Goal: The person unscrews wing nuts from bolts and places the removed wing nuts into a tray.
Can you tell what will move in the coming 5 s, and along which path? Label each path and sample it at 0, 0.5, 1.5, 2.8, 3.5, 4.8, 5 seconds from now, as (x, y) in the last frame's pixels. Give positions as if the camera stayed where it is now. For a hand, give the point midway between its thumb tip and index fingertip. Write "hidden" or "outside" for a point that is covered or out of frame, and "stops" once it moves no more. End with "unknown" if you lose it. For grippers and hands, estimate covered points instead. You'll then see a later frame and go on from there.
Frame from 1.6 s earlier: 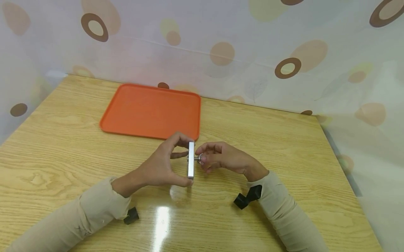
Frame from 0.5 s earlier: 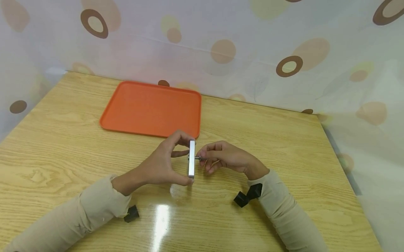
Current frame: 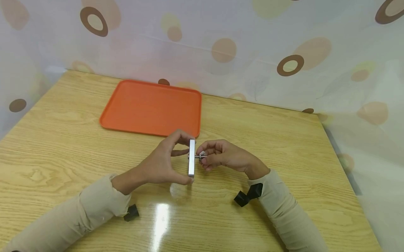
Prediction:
right hand: (206, 158) (208, 150) (205, 157) (205, 154) (207, 149) (206, 158) (206, 158)

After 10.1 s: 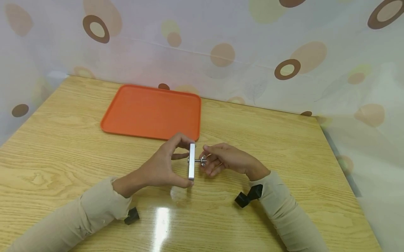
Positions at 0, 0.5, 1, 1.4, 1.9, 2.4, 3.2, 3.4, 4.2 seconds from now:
right hand: (206, 153) (206, 157) (207, 161) (206, 158) (206, 156) (207, 161) (207, 154) (206, 158) (208, 159)

